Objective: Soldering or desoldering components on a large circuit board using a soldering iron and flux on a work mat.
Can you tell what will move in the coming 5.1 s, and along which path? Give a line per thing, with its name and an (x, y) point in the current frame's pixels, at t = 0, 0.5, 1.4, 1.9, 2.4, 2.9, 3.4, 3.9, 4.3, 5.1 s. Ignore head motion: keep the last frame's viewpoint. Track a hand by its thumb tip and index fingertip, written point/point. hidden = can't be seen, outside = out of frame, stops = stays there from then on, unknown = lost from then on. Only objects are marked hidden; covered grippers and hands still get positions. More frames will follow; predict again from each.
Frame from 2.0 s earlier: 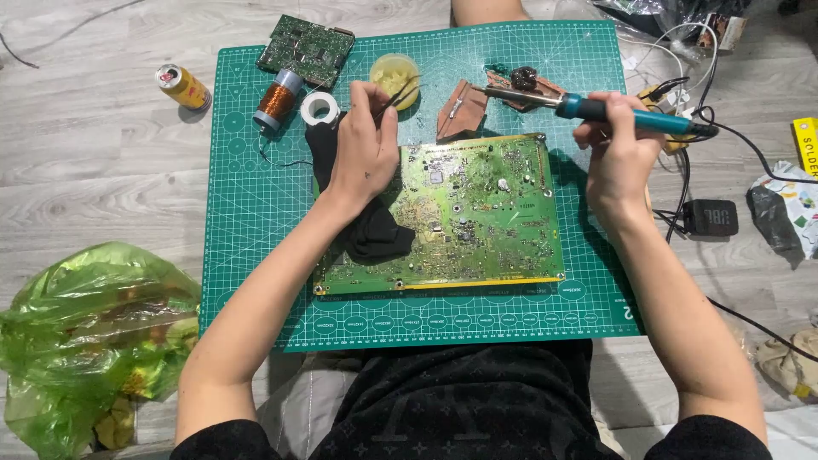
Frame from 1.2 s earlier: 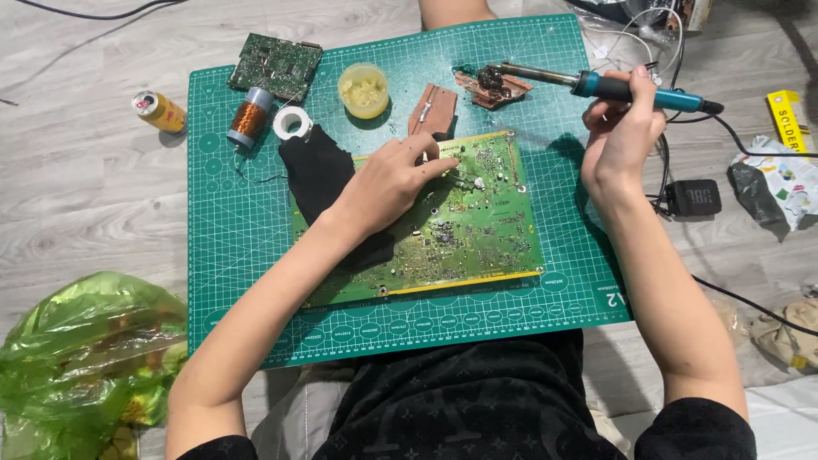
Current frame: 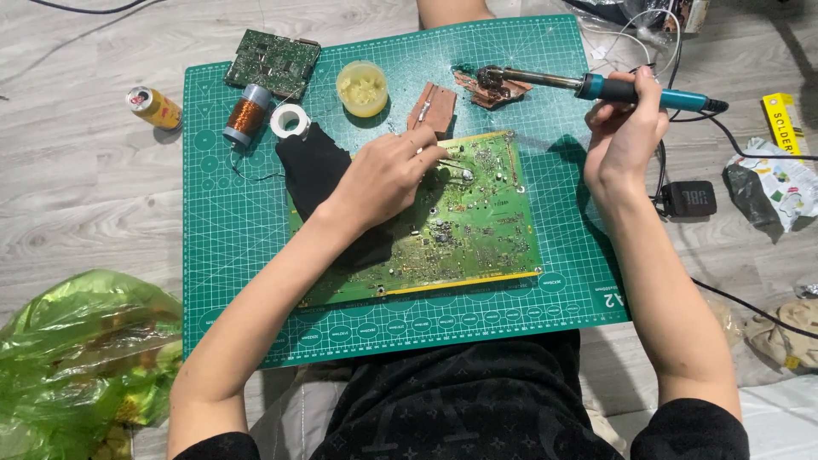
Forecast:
curved metal tweezers: (446, 162) (452, 174) (454, 174) (435, 156) (424, 148) (420, 149) (421, 202) (427, 196) (431, 197) (403, 127)
small silver solder lump: (467, 175) (475, 183) (471, 182) (444, 177) (444, 177) (444, 177) (444, 177) (443, 183) (447, 183) (420, 116)
left hand: (414, 158)/(436, 147) (427, 166)/(437, 156) (430, 171)/(444, 156) (399, 150)/(423, 143) (402, 146)/(412, 139) (380, 151)/(400, 135) (415, 211)/(396, 210) (423, 205)/(412, 202) (427, 207)/(416, 211) (389, 145)/(390, 132)

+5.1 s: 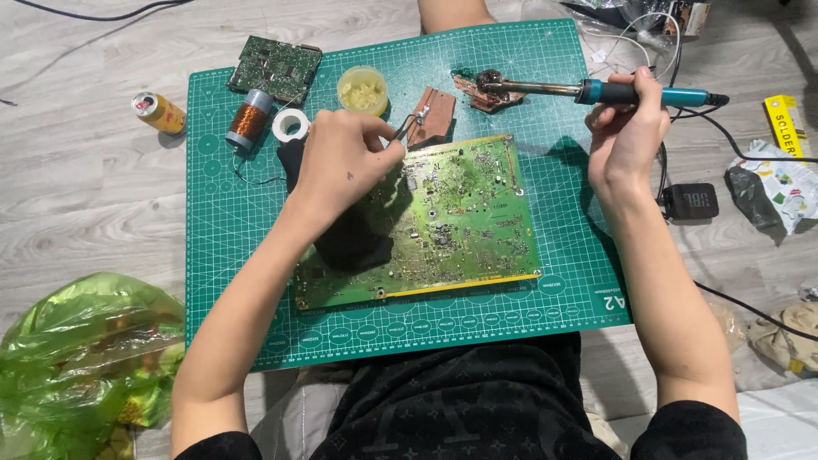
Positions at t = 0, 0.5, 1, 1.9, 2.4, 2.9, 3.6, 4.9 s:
teal soldering iron: (606, 92) (606, 92) (550, 101) (533, 128) (532, 131) (529, 141) (538, 135) (541, 133)
curved metal tweezers: (404, 129) (405, 129) (367, 117) (374, 120) (374, 120) (376, 121) (376, 121) (391, 128)
left hand: (390, 147)/(391, 135) (391, 145)/(393, 130) (363, 132)/(366, 124) (361, 131)/(369, 119) (362, 131)/(370, 119) (362, 132)/(371, 119) (363, 132)/(371, 120) (377, 135)/(387, 125)
right hand: (647, 72)/(620, 82) (647, 72)/(618, 83) (570, 86)/(552, 85) (541, 113)/(521, 111) (537, 120)/(519, 121) (529, 142)/(518, 141) (541, 139)/(526, 136) (543, 132)/(528, 133)

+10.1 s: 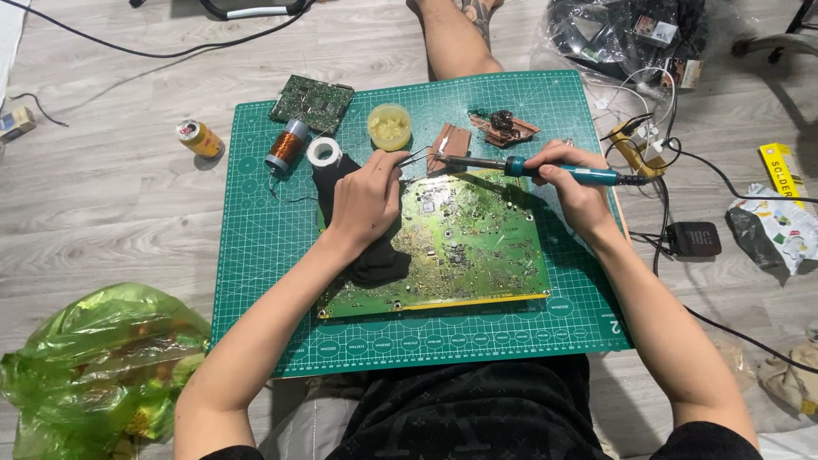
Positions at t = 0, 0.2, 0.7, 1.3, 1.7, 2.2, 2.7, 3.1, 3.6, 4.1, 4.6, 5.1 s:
teal soldering iron: (538, 169) (540, 170) (540, 168) (543, 166) (539, 168) (537, 171) (539, 170) (536, 173) (559, 162) stops
right hand: (543, 167)/(529, 165) (543, 166)/(530, 164) (543, 165)/(530, 163) (546, 162)/(531, 161) (542, 165)/(529, 165) (539, 169)/(526, 168) (543, 166)/(530, 165) (539, 170)/(527, 169) (564, 159)/(548, 155) stops

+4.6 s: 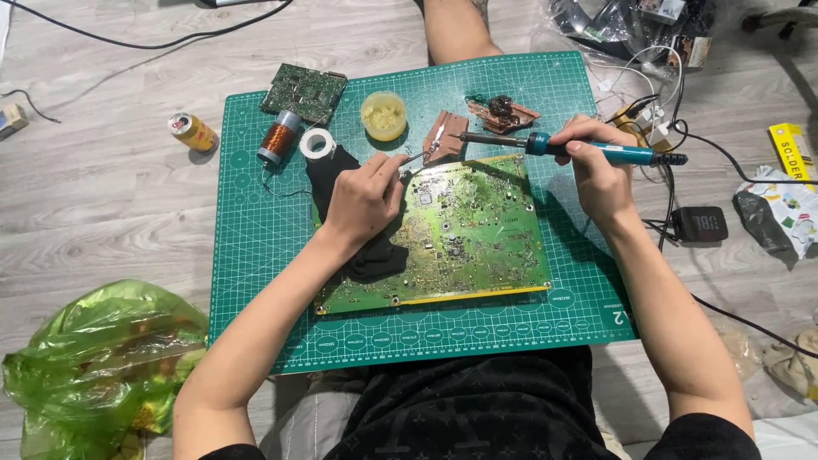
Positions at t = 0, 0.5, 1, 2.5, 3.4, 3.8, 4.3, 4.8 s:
teal soldering iron: (562, 147) (564, 147) (564, 148) (565, 146) (568, 144) (568, 144) (550, 148) (545, 154)
left hand: (393, 169)/(407, 156) (394, 169)/(407, 155) (394, 168)/(407, 154) (394, 169)/(408, 155) (390, 167)/(412, 152) (381, 160)/(396, 144) stops
right hand: (568, 145)/(551, 142) (568, 145)/(551, 142) (569, 145)/(551, 142) (571, 144)/(553, 141) (576, 143)/(558, 139) (576, 143)/(559, 139) (558, 141)/(541, 140) (551, 148)/(535, 149)

